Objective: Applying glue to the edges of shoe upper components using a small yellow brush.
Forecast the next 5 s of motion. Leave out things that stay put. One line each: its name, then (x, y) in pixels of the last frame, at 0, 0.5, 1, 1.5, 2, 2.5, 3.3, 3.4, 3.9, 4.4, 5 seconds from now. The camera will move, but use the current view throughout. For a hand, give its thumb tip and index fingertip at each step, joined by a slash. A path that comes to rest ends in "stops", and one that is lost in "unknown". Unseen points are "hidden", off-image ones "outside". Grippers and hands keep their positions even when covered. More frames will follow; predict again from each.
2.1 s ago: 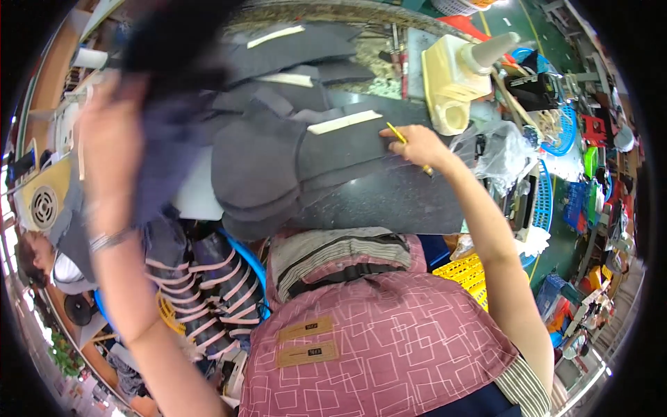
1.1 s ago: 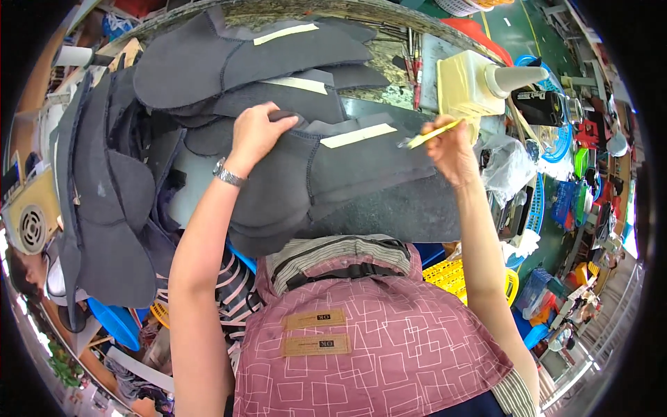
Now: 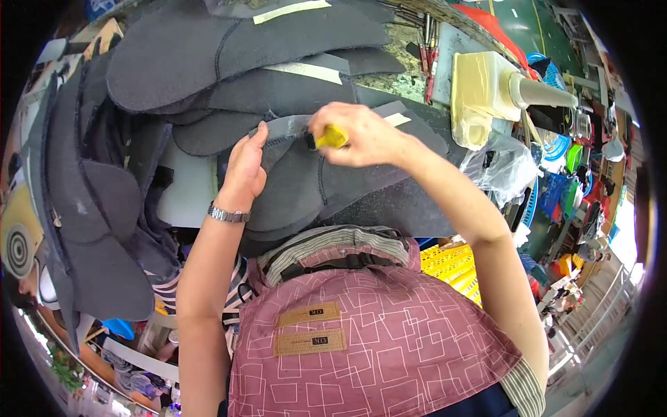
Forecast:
small yellow glue brush: (330, 137) (377, 197) (457, 185) (499, 142) (379, 165) (388, 201) (392, 207) (391, 207) (391, 206) (420, 192) (381, 176)
dark grey fabric shoe upper: (319, 172) (328, 153) hidden (79, 182) stops
dark grey fabric shoe upper: (343, 221) (343, 221) (343, 221) (343, 221) (345, 194) (338, 201) (350, 209) (346, 213) (343, 211) (339, 207) (331, 207)
left hand: (265, 123)/(275, 126) (343, 167)/(351, 153) unknown
right hand: (340, 137)/(336, 123) (383, 205)/(375, 180) (448, 189)/(449, 169) (502, 141)/(497, 142) (398, 143)/(383, 158) (401, 178)/(389, 195) (408, 184)/(392, 197) (408, 184)/(392, 196) (404, 184)/(390, 196) (434, 176)/(419, 179) (375, 186)/(378, 174)

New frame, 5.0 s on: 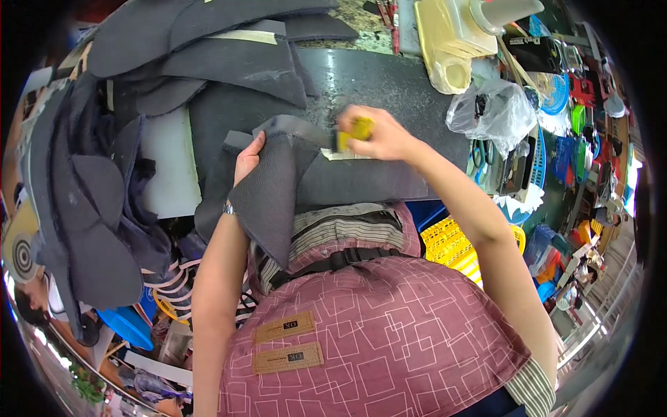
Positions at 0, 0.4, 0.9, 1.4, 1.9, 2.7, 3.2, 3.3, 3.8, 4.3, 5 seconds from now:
small yellow glue brush: (353, 131) (433, 134) (338, 182) (477, 104) (447, 87) (372, 86) (260, 78) (270, 75) (374, 215) (473, 84) (345, 68)
dark grey fabric shoe upper: (304, 172) (298, 167) (317, 129) (170, 149) (50, 196) (50, 196) (50, 196) (50, 196) hidden hidden hidden
dark grey fabric shoe upper: hidden (333, 185) (333, 185) (333, 185) (290, 197) (259, 191) (25, 250) (19, 243) hidden hidden hidden
dark grey fabric shoe upper: (172, 26) (172, 26) (172, 26) (172, 26) (172, 26) (172, 26) (172, 26) (172, 26) (274, 108) (337, 147) (314, 161)
dark grey fabric shoe upper: (203, 60) (203, 60) (203, 60) (203, 60) (203, 60) (203, 60) (196, 61) (199, 63) (304, 165) (350, 173) (350, 173)
left hand: (260, 133)/(282, 138) (191, 97)/(196, 90) (318, 123)/(316, 116) unknown
right hand: (349, 142)/(350, 130) (416, 143)/(421, 130) (350, 190)/(347, 162) (472, 105)/(473, 95) (464, 84)/(452, 85) (361, 95)/(356, 80) (278, 86)/(283, 61) (295, 75)/(293, 62) (378, 220)/(389, 202) (477, 88)/(476, 85) (331, 76)/(339, 72)

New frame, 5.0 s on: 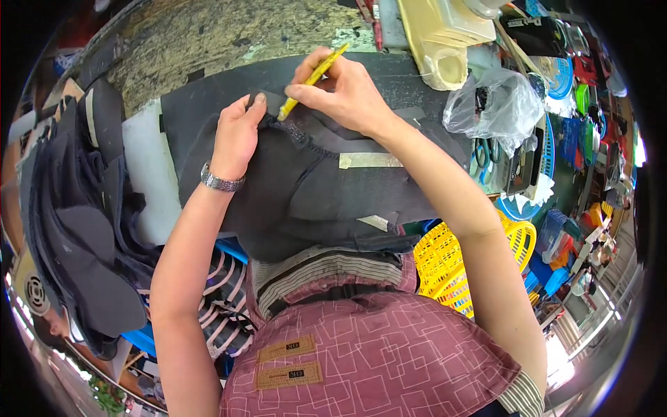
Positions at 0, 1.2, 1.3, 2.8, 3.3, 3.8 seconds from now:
small yellow glue brush: (311, 81) (417, 194) (435, 194) (361, 217) (459, 141) (458, 83)
dark grey fabric shoe upper: (297, 182) (111, 79) (115, 81) (138, 69) (138, 69) hidden
dark grey fabric shoe upper: hidden (289, 156) (289, 156) (302, 142) (66, 74) (107, 95)
dark grey fabric shoe upper: (323, 231) (323, 231) (323, 231) (323, 231) (323, 231) (306, 199)
left hand: (262, 96)/(267, 112) (124, 79)/(123, 47) (156, 87)/(150, 52) (334, 169)/(340, 153) unknown
right hand: (295, 94)/(307, 86) (397, 201)/(388, 178) (413, 198)/(402, 178) (366, 224)/(361, 195) (446, 145)/(443, 120) (469, 79)/(458, 81)

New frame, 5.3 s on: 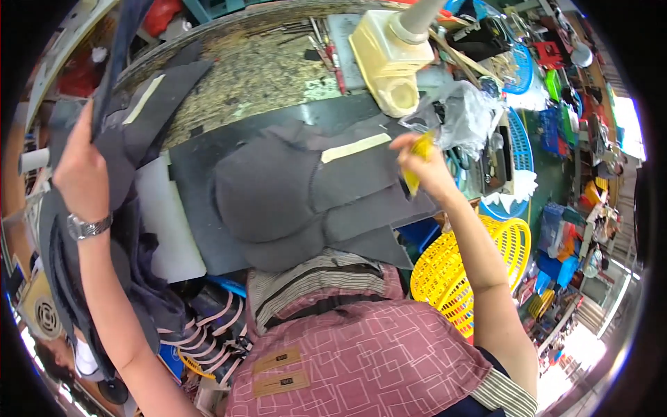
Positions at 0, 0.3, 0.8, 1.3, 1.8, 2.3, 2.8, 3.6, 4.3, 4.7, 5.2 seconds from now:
small yellow glue brush: (417, 162) (423, 90) (293, 134) (313, 143) (369, 226) (391, 188) (433, 92) (330, 115) (378, 219) (375, 207) (440, 113)
dark grey fabric shoe upper: (96, 130) (139, 148) stops
dark grey fabric shoe upper: (313, 182) (313, 182) (315, 187) (310, 192) (320, 176) (80, 115) (112, 155) (112, 155) (112, 155) hidden hidden
dark grey fabric shoe upper: (325, 227) (325, 227) (325, 227) (325, 227) (325, 227) (325, 227) (333, 182) (332, 186) (329, 164) (214, 80) (105, 155)
left hand: (90, 142)/(95, 97) (277, 149)/(253, 123) (261, 140)/(266, 139) (252, 143)/(258, 142) (332, 189)/(334, 179) (62, 132)/(64, 110) (300, 140)/(276, 126) (274, 142)/(279, 138) (335, 207)/(341, 180) (195, 97)/(225, 72) (241, 174)/(224, 150)
right hand: (402, 162)/(396, 148) (431, 93)/(427, 91) (300, 121)/(299, 117) (319, 145)/(317, 134) (365, 231)/(359, 207) (375, 191)/(372, 164) (432, 92)/(429, 94) (320, 118)/(328, 111) (381, 226)/(372, 206) (378, 217)/(370, 200) (439, 113)/(437, 103)

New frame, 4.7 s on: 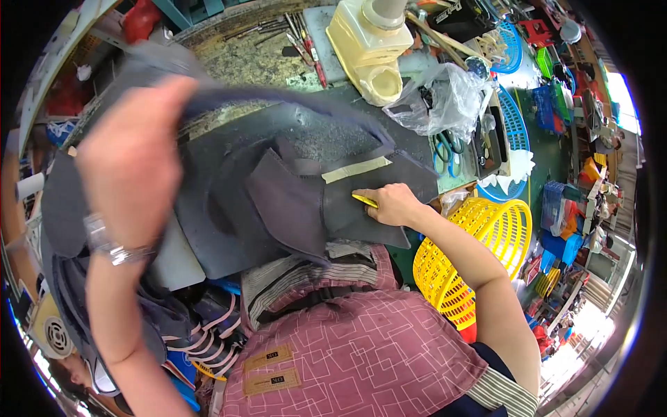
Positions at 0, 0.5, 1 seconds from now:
small yellow glue brush: (366, 200) (423, 100) (366, 135)
dark grey fabric shoe upper: (182, 96) (96, 175) (96, 175)
left hand: (166, 115)/(191, 87) (227, 179)/(208, 158) (276, 182)/(266, 185)
right hand: (370, 210)/(361, 194) (422, 100)/(419, 90) (373, 124)/(361, 128)

